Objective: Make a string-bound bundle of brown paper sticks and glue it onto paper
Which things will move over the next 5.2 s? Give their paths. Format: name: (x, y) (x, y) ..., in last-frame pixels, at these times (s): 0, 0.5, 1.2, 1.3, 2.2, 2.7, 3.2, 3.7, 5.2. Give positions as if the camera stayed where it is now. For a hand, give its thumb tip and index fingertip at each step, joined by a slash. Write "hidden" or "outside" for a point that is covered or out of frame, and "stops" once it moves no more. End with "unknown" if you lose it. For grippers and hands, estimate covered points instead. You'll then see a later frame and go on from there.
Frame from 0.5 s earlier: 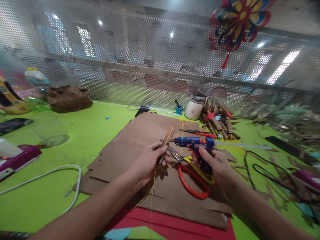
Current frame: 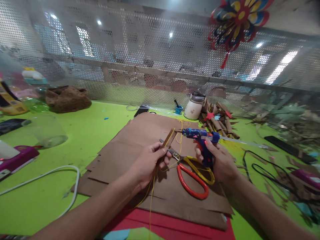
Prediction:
blue hot glue gun: (202, 136) (196, 142) (196, 145) (197, 144) (199, 142) (203, 138) (203, 138) (207, 135) (207, 135)
right hand: (205, 141)/(198, 145) (200, 147)/(194, 155) (199, 150)/(195, 162) (200, 150)/(195, 159) (203, 148)/(196, 156) (206, 145)/(201, 154) (206, 146)/(202, 157) (209, 142)/(204, 149) (210, 142)/(202, 147)

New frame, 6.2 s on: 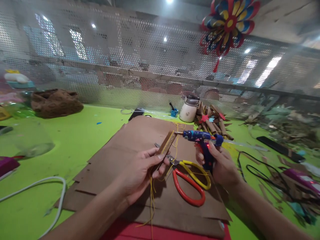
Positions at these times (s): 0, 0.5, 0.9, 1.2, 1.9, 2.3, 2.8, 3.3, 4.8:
blue hot glue gun: (203, 138) (199, 144) (196, 149) (204, 139) (208, 134) (196, 146) (205, 134) (205, 133) (191, 135)
brown paper stick bundle with yellow string: (164, 147) (164, 147) (163, 146) (163, 146) (167, 147) (164, 148) (164, 149) (156, 142) (150, 139)
left hand: (166, 156)/(168, 158) (166, 156)/(170, 156) (165, 154)/(168, 156) (166, 155)/(168, 157) (169, 157)/(172, 157) (167, 157)/(170, 154) (166, 159)/(169, 157) (161, 151)/(161, 149) (155, 147)/(157, 143)
right hand: (208, 145)/(199, 148) (204, 149)/(197, 159) (200, 155)/(195, 167) (207, 145)/(199, 149) (210, 141)/(204, 144) (199, 153)/(196, 163) (208, 140)/(202, 146) (201, 139)/(202, 141) (190, 142)/(186, 139)

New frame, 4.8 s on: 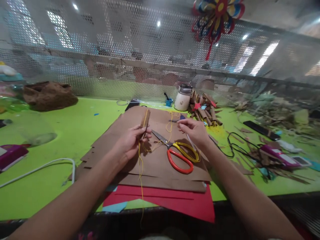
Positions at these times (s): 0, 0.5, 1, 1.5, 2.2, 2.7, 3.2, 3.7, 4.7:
brown paper stick bundle with yellow string: (145, 124) (122, 101) (125, 115) (154, 125) (163, 132) (161, 133) (161, 133) (161, 135) (160, 142)
left hand: (149, 131)/(151, 127) (127, 110)/(129, 105) (130, 118)/(129, 115) (157, 131)/(157, 130) (165, 139)/(166, 138) (165, 132)/(164, 140) (164, 134)/(161, 142) (164, 135)/(162, 142) (164, 140)/(163, 141)
right hand: (180, 125)/(177, 123) (148, 180)/(135, 171) (150, 220)/(152, 219) (156, 124)/(159, 120) (164, 126)/(166, 127) (165, 123)/(164, 130) (170, 120)/(167, 134) (163, 127)/(165, 133) (165, 127)/(166, 135)

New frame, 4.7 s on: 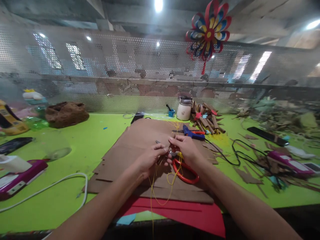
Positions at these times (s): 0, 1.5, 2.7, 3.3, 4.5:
brown paper stick bundle with yellow string: (166, 152) (161, 155) (163, 133) (157, 140) (154, 144)
left hand: (169, 150)/(168, 151) (165, 149)/(166, 151) (170, 146)/(171, 150) (138, 125)/(140, 133) (156, 137)/(160, 138)
right hand: (169, 138)/(171, 145) (176, 149)/(164, 142) (171, 141)/(167, 135) (169, 146)/(162, 140) (164, 156)/(156, 153)

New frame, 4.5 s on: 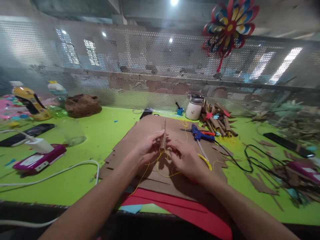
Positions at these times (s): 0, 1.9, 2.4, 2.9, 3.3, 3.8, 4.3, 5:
blue hot glue gun: (199, 135) (211, 121) (193, 143) (192, 145) (191, 146) (191, 147) (191, 147) (191, 150)
brown paper stick bundle with yellow string: (163, 140) (162, 138) (164, 143) (166, 147) stops
left hand: (165, 133)/(169, 135) (162, 131)/(165, 134) (169, 137)/(168, 144) (171, 141)/(168, 146) stops
right hand: (172, 152)/(165, 149) (211, 129)/(204, 129) (200, 151)/(195, 159) (197, 151)/(199, 164) (196, 153)/(199, 165) (196, 155)/(201, 170) (196, 154)/(201, 171) (197, 156)/(203, 174)

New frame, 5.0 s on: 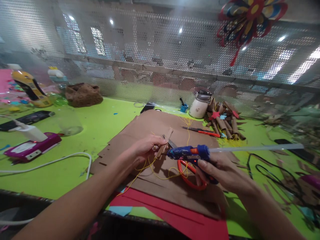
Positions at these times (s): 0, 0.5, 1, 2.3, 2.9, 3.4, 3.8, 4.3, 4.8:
blue hot glue gun: (192, 154) (194, 146) (193, 153) (193, 153) (192, 155) (194, 148) (194, 150) (191, 153) (196, 146)
right hand: (197, 162)/(202, 182) (198, 154)/(201, 174) (199, 161)/(203, 182) (198, 162)/(201, 179) (198, 164)/(201, 183) (199, 156)/(201, 175) (200, 158)/(201, 178) (197, 160)/(198, 179) (203, 152)/(199, 167)

